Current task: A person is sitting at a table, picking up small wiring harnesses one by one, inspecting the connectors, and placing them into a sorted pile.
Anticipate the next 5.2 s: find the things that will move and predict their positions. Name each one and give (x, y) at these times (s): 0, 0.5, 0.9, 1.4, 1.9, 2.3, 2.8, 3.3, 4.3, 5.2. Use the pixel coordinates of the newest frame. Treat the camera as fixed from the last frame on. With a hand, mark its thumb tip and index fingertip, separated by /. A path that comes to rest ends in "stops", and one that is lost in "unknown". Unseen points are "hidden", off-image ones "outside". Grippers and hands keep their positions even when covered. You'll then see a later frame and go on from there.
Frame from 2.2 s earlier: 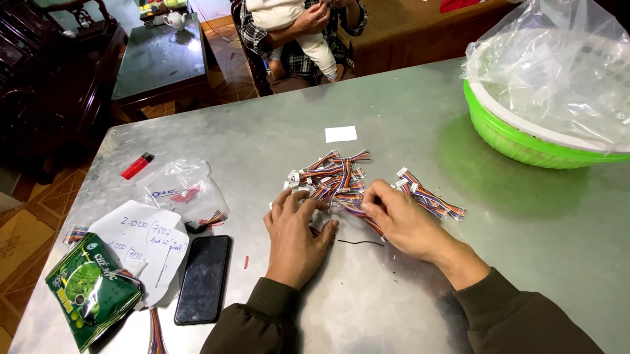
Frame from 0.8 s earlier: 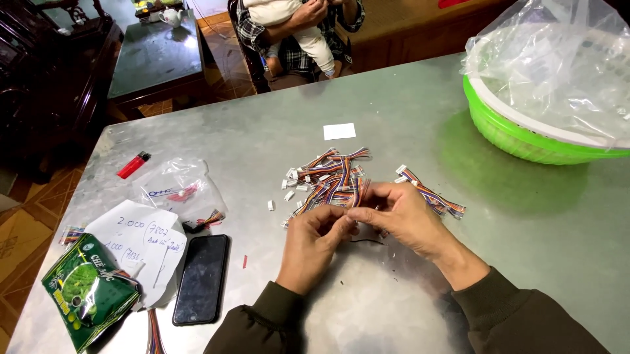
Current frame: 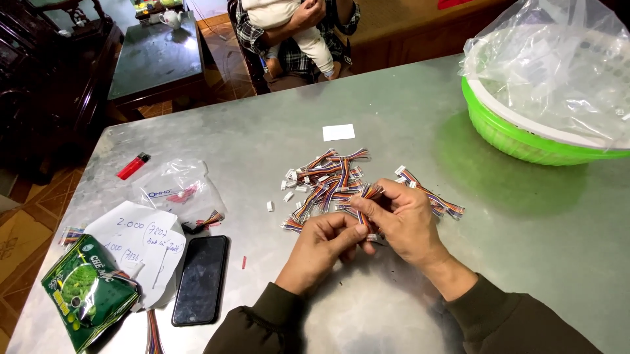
multicolored ribbon wire harness: (362, 204) (377, 201) (361, 200) (357, 201) (355, 200) (355, 202) (352, 208) (353, 205) stops
left hand: (368, 227)/(368, 236) (326, 218)/(327, 213) (326, 225)/(324, 221) (341, 215)/(337, 201) (330, 206)/(339, 194) (334, 206)/(340, 193) (336, 209)/(342, 198) (341, 208)/(343, 204) (344, 218)/(347, 199) (342, 218)/(346, 200)
right hand: (360, 198)/(368, 208) (367, 184)/(371, 186) (354, 210)/(355, 209) (353, 214)/(351, 209) (344, 211)/(347, 208) (344, 216)/(346, 210) (341, 222)/(345, 218) (346, 218)/(350, 212) (347, 217)/(354, 214) (346, 220)/(353, 217)

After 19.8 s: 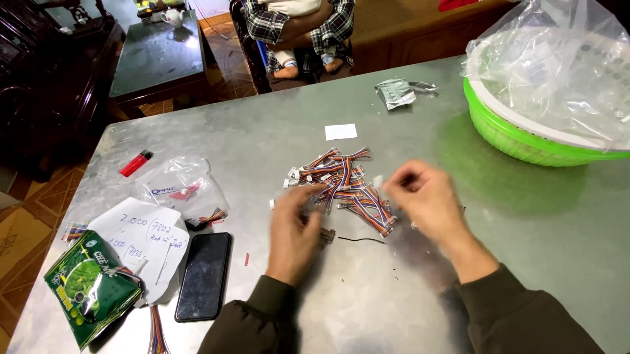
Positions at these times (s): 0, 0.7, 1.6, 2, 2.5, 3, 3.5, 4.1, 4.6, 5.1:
multicolored ribbon wire harness: hidden (364, 208) (374, 196) (362, 200) (362, 202) (368, 200) (348, 197) (379, 193) (368, 193) (374, 185)
small white plastic connector: (272, 204) hidden hidden hidden hidden hidden hidden hidden hidden (348, 198)
left hand: (320, 205)/(328, 183) (314, 215)/(322, 196) (348, 222)/(344, 219) (373, 231)/(358, 219) (359, 218)/(361, 222) (369, 225)/(375, 237) (348, 211)/(354, 224) (341, 221)/(337, 218) (347, 222)/(338, 220) (350, 208)/(344, 201)
right hand: (387, 185)/(389, 183) (372, 219)/(377, 221) (374, 196)/(380, 179) (357, 212)/(365, 190) (359, 198)/(358, 198) (359, 197)/(365, 206) (387, 167)/(379, 182) (366, 187)/(371, 188) (357, 198)/(356, 198) (366, 194)/(365, 192)

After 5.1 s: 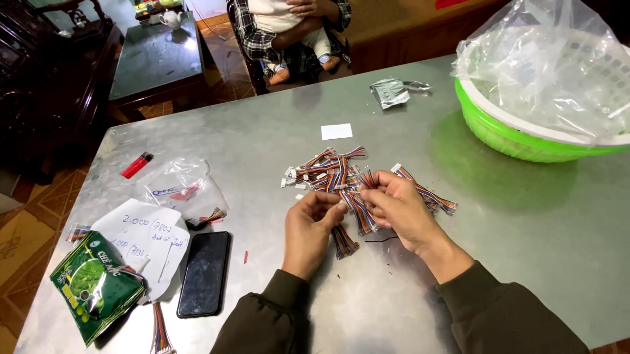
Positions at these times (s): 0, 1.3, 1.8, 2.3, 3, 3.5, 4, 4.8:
multicolored ribbon wire harness: (368, 184) (357, 193) (354, 196) (354, 197) (361, 194) (361, 195) (355, 199) (363, 193)
left hand: (345, 206)/(340, 200) (336, 199)/(340, 187) (337, 200)/(342, 193) (341, 199)/(344, 194) (343, 206)/(347, 191) (343, 207)/(347, 190) (337, 206)/(343, 193) (345, 205)/(348, 195)
right hand: (360, 193)/(359, 191) (345, 207)/(346, 201) (348, 212)/(350, 207) (346, 207)/(350, 208) (351, 209)/(356, 205) (349, 210)/(355, 206) (347, 212)/(349, 210) (351, 207)/(358, 204)

